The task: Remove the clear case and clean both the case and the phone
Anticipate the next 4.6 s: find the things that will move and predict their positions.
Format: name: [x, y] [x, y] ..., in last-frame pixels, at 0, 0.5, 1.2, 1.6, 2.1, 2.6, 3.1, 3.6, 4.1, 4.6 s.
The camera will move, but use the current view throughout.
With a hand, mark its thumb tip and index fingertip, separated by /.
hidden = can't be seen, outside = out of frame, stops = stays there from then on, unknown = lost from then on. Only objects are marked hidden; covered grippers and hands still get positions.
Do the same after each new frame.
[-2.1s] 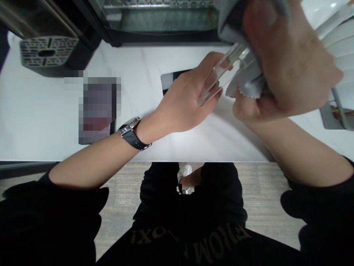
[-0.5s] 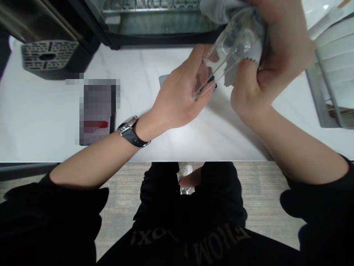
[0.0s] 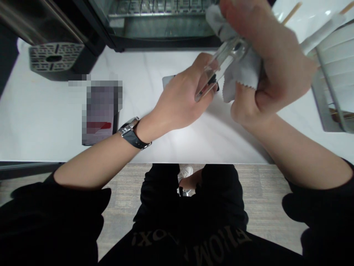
clear phone case: [222, 63] hidden [213, 118] [205, 125] stops
gray cleaning cloth: hidden [223, 47] [231, 51] [236, 53] [238, 56] [242, 53] [205, 63] [186, 77] [205, 48] [178, 74]
lilac smartphone: [171, 81] [171, 81] [171, 81] [200, 80] [201, 82] [203, 49] [198, 82] [191, 64] [191, 62] [191, 68]
left hand: [214, 88]/[215, 76] [222, 87]/[240, 70] [213, 126]/[221, 92] [203, 100]/[200, 72] [203, 96]/[201, 72] [191, 31]/[218, 59] [195, 61]/[214, 70] [174, 45]/[206, 59] [179, 34]/[212, 53] [173, 41]/[207, 65]

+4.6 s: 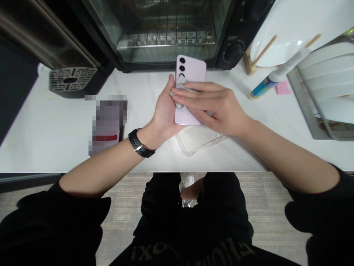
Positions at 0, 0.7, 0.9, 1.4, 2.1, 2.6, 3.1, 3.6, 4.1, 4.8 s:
gray cleaning cloth: [180, 95] [197, 75] [196, 74] [183, 101] [193, 80] [192, 87] [198, 75] [183, 100] [198, 77] [193, 84]
lilac smartphone: [190, 90] [187, 89] [194, 98] [177, 86] [194, 101] [175, 86] [193, 96] [176, 89] [192, 96] [172, 85]
left hand: [175, 69]/[204, 84] [176, 66]/[202, 71] [188, 73]/[213, 82] [161, 70]/[186, 71] [188, 78]/[209, 75] [164, 72]/[185, 69] [185, 76]/[203, 71] [166, 74]/[186, 78] [184, 77]/[200, 73] [160, 70]/[175, 67]
right hand: [193, 110]/[172, 99] [191, 103]/[184, 66] [190, 104]/[184, 64] [190, 119]/[174, 115] [190, 109]/[178, 74] [192, 110]/[178, 105] [189, 107]/[183, 63] [187, 124]/[170, 114] [190, 105]/[183, 69] [189, 111]/[176, 97]

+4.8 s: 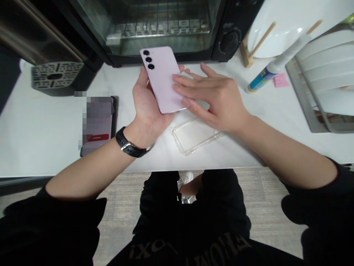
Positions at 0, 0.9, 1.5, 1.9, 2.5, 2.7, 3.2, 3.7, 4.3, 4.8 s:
gray cleaning cloth: [185, 77] [172, 91] [197, 56] [178, 76] [194, 64] [195, 56] [175, 96] [196, 61] [171, 87] [188, 66]
lilac smartphone: [165, 79] [175, 85] [185, 88] [185, 89] [177, 85] [188, 93] [173, 89] [181, 86] [179, 89] [174, 84]
left hand: [150, 63]/[167, 59] [159, 67]/[185, 70] [174, 65]/[197, 63] [170, 71]/[194, 67] [165, 65]/[185, 58] [178, 69]/[201, 67] [161, 71]/[191, 73] [170, 66]/[189, 63] [162, 70]/[191, 72] [163, 65]/[177, 52]
right hand: [182, 107]/[168, 92] [180, 128]/[159, 104] [181, 101]/[178, 59] [178, 125]/[159, 84] [181, 104]/[174, 71] [182, 103]/[172, 58] [182, 120]/[164, 112] [182, 101]/[175, 64] [179, 131]/[158, 97] [181, 110]/[170, 76]

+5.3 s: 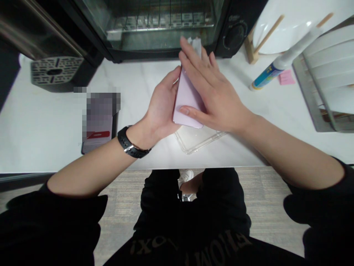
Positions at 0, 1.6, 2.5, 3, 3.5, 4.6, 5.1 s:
gray cleaning cloth: [195, 47] [185, 75] [187, 67] [170, 101] [180, 77] [202, 59] [193, 71]
lilac smartphone: [189, 94] hidden [187, 90] [187, 88] stops
right hand: [179, 115]/[171, 56] [200, 100]/[174, 93] [200, 93]/[171, 83] [192, 123]/[162, 117] [197, 102]/[173, 91] [213, 86]/[186, 72] unknown

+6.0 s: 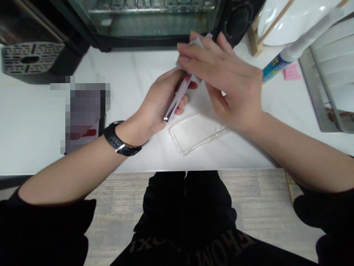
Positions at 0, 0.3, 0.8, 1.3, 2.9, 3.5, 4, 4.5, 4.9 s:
gray cleaning cloth: [194, 50] [206, 48] [187, 63] [178, 75] [179, 84] [195, 56] [167, 104] [182, 73] [194, 52]
left hand: [188, 69]/[193, 79] [191, 68]/[207, 61] [186, 74]/[185, 83] [184, 73]/[191, 81] [185, 75]/[188, 85] [187, 70]/[198, 78] unknown
right hand: [213, 78]/[177, 64] [226, 65]/[195, 39] [201, 97]/[172, 82] [201, 102]/[169, 95] [204, 92]/[172, 74] [223, 70]/[188, 40] [189, 119]/[156, 105] [206, 84]/[173, 60] [214, 74]/[189, 32]

